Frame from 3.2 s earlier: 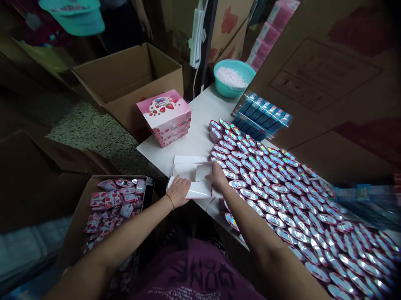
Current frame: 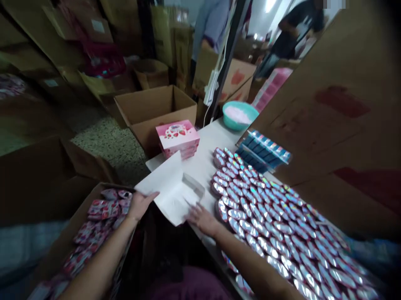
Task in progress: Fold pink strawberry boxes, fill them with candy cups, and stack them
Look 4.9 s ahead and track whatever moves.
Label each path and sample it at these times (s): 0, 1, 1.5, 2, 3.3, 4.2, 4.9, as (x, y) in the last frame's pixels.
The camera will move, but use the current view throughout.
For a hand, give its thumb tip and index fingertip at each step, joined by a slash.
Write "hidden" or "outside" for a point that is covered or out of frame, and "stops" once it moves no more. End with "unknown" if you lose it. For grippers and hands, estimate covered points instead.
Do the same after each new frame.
pink strawberry box: (175, 192) (179, 187) (178, 188) (177, 182) stops
pair of foil-topped candy cups: hidden (217, 206) (201, 213) (183, 177) (186, 175) stops
pair of foil-topped candy cups: hidden hidden hidden hidden hidden (189, 182) (174, 185)
left hand: (156, 191)/(151, 180) (160, 185)/(160, 182) (161, 182)/(163, 180) (163, 177)/(163, 178) (163, 177)/(163, 179) (162, 176)/(164, 178) (163, 171)/(165, 173)
right hand: (191, 226)/(185, 223) (214, 217)/(221, 204) (203, 221)/(196, 204) (192, 188)/(187, 175) (205, 191)/(202, 176) (193, 190)/(186, 172) (208, 164)/(213, 155)

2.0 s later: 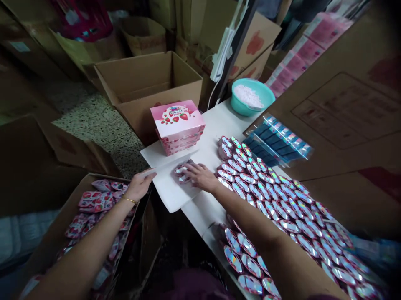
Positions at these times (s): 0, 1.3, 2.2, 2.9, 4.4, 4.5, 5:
pink strawberry box: (175, 179) (180, 181) (177, 181) (178, 179) (179, 184) (182, 183) (185, 186)
pair of foil-topped candy cups: hidden hidden (190, 179) (172, 179) stops
pair of foil-topped candy cups: hidden hidden hidden (223, 148) (176, 196) stops
left hand: (158, 174)/(159, 174) (158, 174)/(159, 174) (158, 172)/(160, 173) (159, 166)/(161, 167) unknown
right hand: (193, 184)/(188, 168) (207, 187)/(205, 170) (195, 191)/(187, 169) (212, 156)/(219, 145) (203, 185)/(202, 175) (206, 190)/(203, 183) (200, 185)/(198, 175)

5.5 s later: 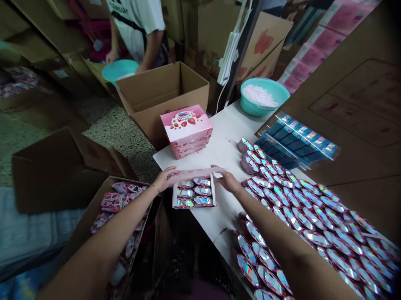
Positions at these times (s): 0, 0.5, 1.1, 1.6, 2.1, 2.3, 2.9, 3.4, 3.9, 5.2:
pink strawberry box: (194, 187) (195, 199) (195, 195) (194, 190) (193, 185) (198, 186) (198, 190) (197, 185) stops
left hand: (175, 180)/(178, 173) (187, 207)/(189, 181) (187, 214)/(192, 188) (187, 210)/(190, 189) (189, 206)/(192, 190) (188, 206)/(191, 192) (179, 208)/(174, 200) (176, 200)/(172, 202) (177, 204)/(173, 205) (189, 202)/(193, 189)
right hand: (217, 180)/(211, 167) (200, 213)/(199, 183) (203, 218)/(196, 189) (205, 209)/(196, 188) (202, 204)/(195, 185) (205, 199)/(194, 187) (215, 205)/(218, 201) (216, 197)/(220, 201) (218, 200)/(219, 204) (210, 201)/(199, 194)

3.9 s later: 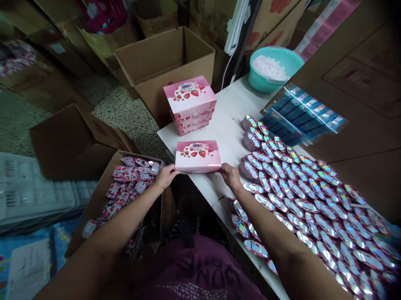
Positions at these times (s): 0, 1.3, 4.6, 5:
pink strawberry box: (198, 157) (198, 156) (184, 74) (184, 74)
left hand: (180, 172)/(176, 173) (191, 172)/(195, 160) unknown
right hand: (218, 169)/(218, 173) (210, 171)/(200, 164) unknown

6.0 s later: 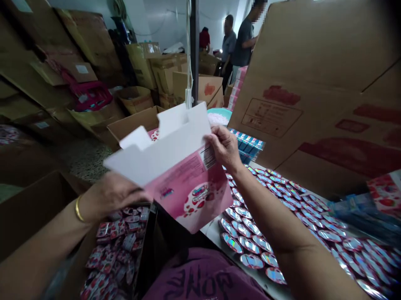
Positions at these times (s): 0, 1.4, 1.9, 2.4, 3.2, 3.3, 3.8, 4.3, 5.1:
pink strawberry box: (179, 171) (196, 192) (196, 193) (196, 192) (196, 197) (196, 196) (197, 201) (196, 206) (191, 204)
left hand: (146, 197)/(144, 184) (198, 212)/(196, 191) (198, 213)/(196, 196) (195, 206)/(187, 190) (186, 189)/(181, 181) (184, 187)/(183, 182) (189, 193)/(190, 183) (177, 200)/(176, 201) (173, 197)/(170, 191)
right hand: (207, 136)/(210, 142) (213, 188)/(214, 176) (209, 196)/(205, 191) (208, 185)/(208, 179) (207, 182)/(204, 178) (208, 183)/(200, 179) (206, 193)/(197, 183) (196, 206)/(190, 188) (196, 221)/(192, 215)

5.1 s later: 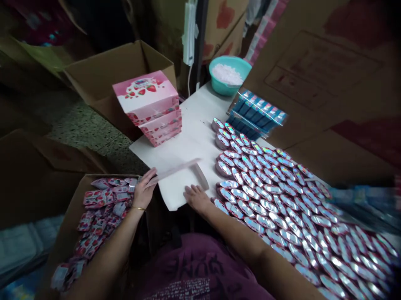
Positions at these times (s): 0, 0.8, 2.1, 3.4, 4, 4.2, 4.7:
pink strawberry box: (182, 183) (173, 169) (177, 161) (176, 164) (178, 165) (177, 164) (174, 167)
pair of foil-topped candy cups: hidden (202, 194) (185, 158) stops
pair of foil-topped candy cups: hidden hidden (234, 229) (193, 170) stops
pair of foil-topped candy cups: hidden hidden hidden (228, 199) (204, 192) (201, 190) (167, 176)
left hand: (158, 178)/(155, 168) (150, 166)/(151, 169) (153, 161)/(151, 167) stops
right hand: (187, 200)/(183, 193) (196, 207)/(200, 187) (228, 239)/(233, 219) (224, 213)/(229, 191) (198, 205)/(199, 184) (196, 202)/(198, 181) (172, 185)/(159, 171)

